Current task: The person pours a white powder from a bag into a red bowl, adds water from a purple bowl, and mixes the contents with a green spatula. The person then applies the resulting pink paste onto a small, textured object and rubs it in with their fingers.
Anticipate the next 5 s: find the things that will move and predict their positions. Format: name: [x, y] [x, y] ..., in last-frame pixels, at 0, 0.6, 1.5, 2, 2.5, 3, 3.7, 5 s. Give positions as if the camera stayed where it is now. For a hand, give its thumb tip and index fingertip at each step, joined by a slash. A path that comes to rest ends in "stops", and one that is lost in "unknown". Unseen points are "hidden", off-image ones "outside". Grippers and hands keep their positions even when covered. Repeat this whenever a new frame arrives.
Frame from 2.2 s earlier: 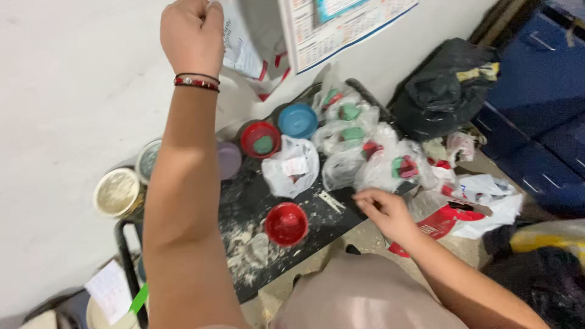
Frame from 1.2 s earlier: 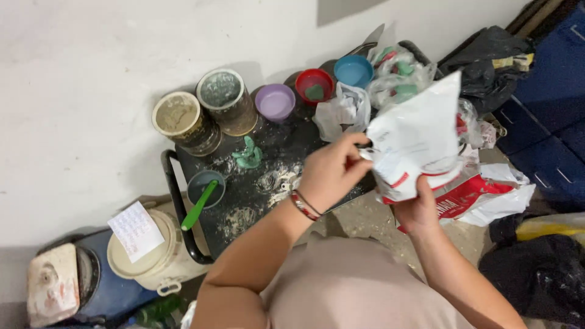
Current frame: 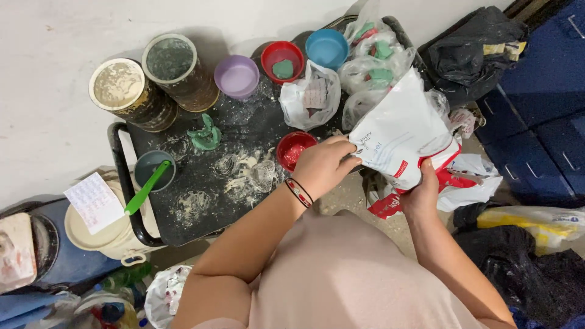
white and red powder bag: [404, 135] [406, 132] [368, 140] [355, 140] [352, 144] [345, 146] [348, 145] [359, 136]
left hand: [358, 162]/[355, 151] [357, 176]/[359, 150] [300, 175]/[284, 136] [307, 176]/[283, 141] stops
right hand: [431, 156]/[416, 152] [429, 154]/[414, 149] [389, 163]/[399, 147] [380, 163]/[387, 148] [379, 170]/[387, 155] [374, 168]/[377, 155] [378, 171]/[384, 158] [385, 157]/[389, 150]

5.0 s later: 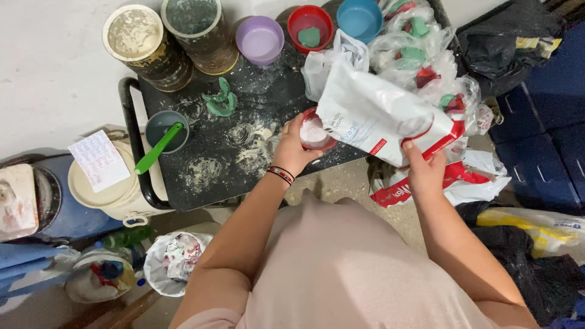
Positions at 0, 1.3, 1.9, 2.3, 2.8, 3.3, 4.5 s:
white and red powder bag: [384, 117] [372, 116] [393, 106] [395, 107] [380, 113] [379, 110] [308, 89]
red mixing bowl: [316, 131] [315, 132] [320, 130] [320, 130] [316, 130] [315, 130] [326, 121]
left hand: [321, 152]/[300, 116] [323, 153]/[302, 116] [323, 155]/[304, 118] [328, 153]/[305, 114] [325, 155]/[301, 114] [323, 155]/[300, 114] [307, 123]/[274, 112]
right hand: [409, 142]/[413, 135] [395, 141]/[401, 136] [411, 133]/[409, 132] [416, 134]/[413, 134] [402, 140]/[404, 136] [399, 138]/[402, 136] [333, 124]/[290, 128]

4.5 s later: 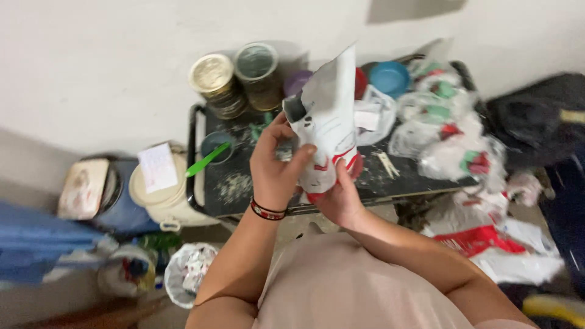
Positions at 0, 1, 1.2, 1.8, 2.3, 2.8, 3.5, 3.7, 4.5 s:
white and red powder bag: [324, 123] [218, 161] [226, 161] [221, 169] [242, 160] [237, 164] [224, 180] [234, 162] [431, 19]
pale clothespin: [388, 165] [388, 165] [388, 165] [388, 165] [384, 163] [327, 131] [250, 149] [228, 154] outside
left hand: [314, 146]/[292, 134] [210, 163]/[203, 171] [228, 161]/[220, 168] [234, 164]/[228, 162] [228, 165]/[223, 162] [226, 163]/[222, 164] [227, 162]/[224, 161] [224, 161]/[222, 156] [411, 4]/[413, 1]
right hand: [345, 157]/[309, 156] [244, 150]/[241, 149] [230, 138]/[228, 133] [231, 153]/[228, 155] [382, 157]/[397, 163] [338, 134]/[331, 123] [217, 162]/[211, 155] [259, 171]/[248, 146] [475, 216]/[492, 199]

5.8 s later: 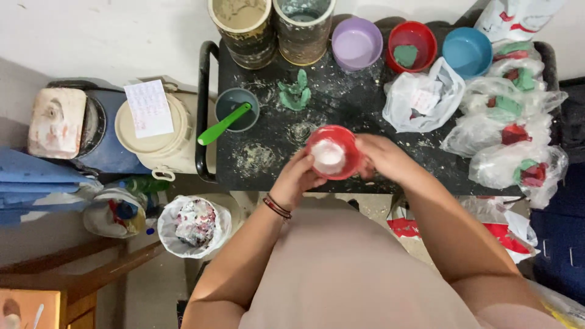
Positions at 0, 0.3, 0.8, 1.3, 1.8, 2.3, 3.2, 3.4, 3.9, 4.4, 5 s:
red mixing bowl: [333, 153] [299, 145] [321, 131] [354, 142] [356, 146] [354, 146] [354, 147] [352, 147] [298, 169] [253, 180] [253, 167]
purple bowl: [356, 43] [357, 45] [382, 89] [415, 124] [419, 132] [418, 132] [417, 127] [412, 115] [360, 53] [359, 48] [359, 48]
green spatula: [224, 123] [224, 123] [224, 123] [224, 123] [224, 123] [224, 123] [224, 123] [224, 123] [224, 123] [218, 128] [234, 151]
left hand: [313, 154]/[314, 146] [275, 147]/[279, 138] [300, 129]/[302, 121] [334, 139]/[338, 132] [337, 142]/[341, 135] [334, 142]/[338, 134] [332, 143]/[338, 136] [329, 144]/[336, 134] [272, 164]/[284, 152] [226, 188]/[239, 165] [223, 160]/[243, 137]
right hand: [359, 139]/[349, 142] [345, 71]/[359, 56] [384, 126]/[399, 113] [419, 163]/[438, 154] [424, 168]/[444, 162] [426, 166]/[447, 165] [426, 160]/[449, 160] [424, 150]/[445, 148] [358, 76]/[364, 75] [250, 116]/[239, 110] [275, 135]/[261, 130]

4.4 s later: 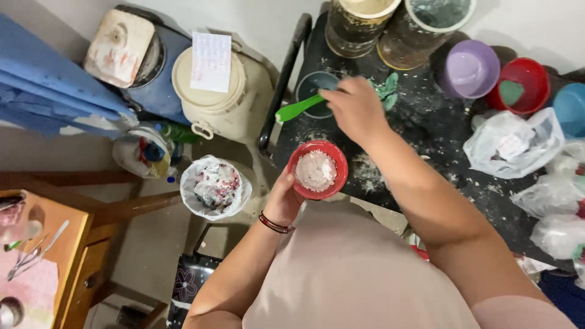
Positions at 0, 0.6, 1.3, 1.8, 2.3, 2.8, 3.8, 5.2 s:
red mixing bowl: [317, 170] [327, 158] [424, 161] [431, 159] [433, 169] [433, 165] [438, 177] [434, 160]
green spatula: [300, 107] [337, 142] [444, 161] [473, 165] [459, 175] [479, 168] [469, 168] [480, 167]
left hand: [293, 170]/[304, 149] [302, 142]/[322, 124] [409, 135]/[432, 138] [411, 131]/[435, 134] [422, 140]/[444, 146] [418, 134]/[437, 140] [435, 141]/[448, 154] [430, 147]/[438, 134]
right hand: [330, 103]/[323, 93] [373, 136]/[361, 126] [467, 155]/[467, 169] [501, 161]/[498, 176] [479, 168]/[480, 182] [504, 167]/[503, 176] [481, 159]/[485, 168] [481, 176]/[501, 181]

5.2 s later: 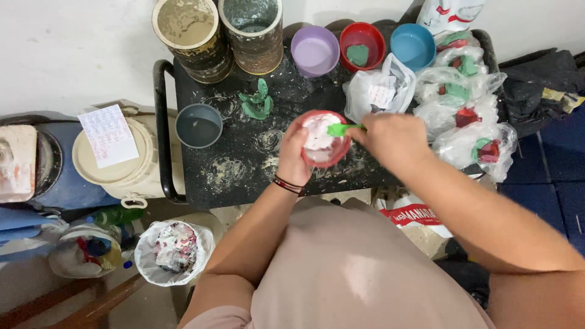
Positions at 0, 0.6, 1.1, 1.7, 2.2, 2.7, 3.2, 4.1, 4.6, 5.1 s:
red mixing bowl: [321, 138] [299, 131] [290, 135] [316, 141] [320, 144] [318, 143] [319, 142] [287, 147] [316, 144] [331, 137]
purple bowl: [315, 50] [315, 50] [325, 58] [356, 101] [358, 106] [358, 106] [362, 105] [311, 48] stops
green spatula: [343, 130] [330, 147] [320, 154] [342, 169] [347, 172] [344, 171] [345, 171] [315, 168] [320, 137] [341, 129]
left hand: [309, 129]/[314, 115] [273, 126]/[286, 113] [258, 128]/[278, 114] [289, 125]/[310, 119] [293, 128]/[315, 121] [291, 129]/[316, 121] [291, 127]/[315, 121] [250, 138]/[272, 126] [297, 129]/[310, 117] [308, 124]/[326, 107]
right hand: [352, 135]/[371, 132] [327, 94]/[333, 79] [330, 92]/[341, 81] [372, 135]/[385, 124] [374, 137]/[391, 130] [376, 135]/[393, 133] [380, 135]/[397, 130] [316, 77]/[322, 65] [340, 133]/[346, 140] [354, 127]/[363, 133]

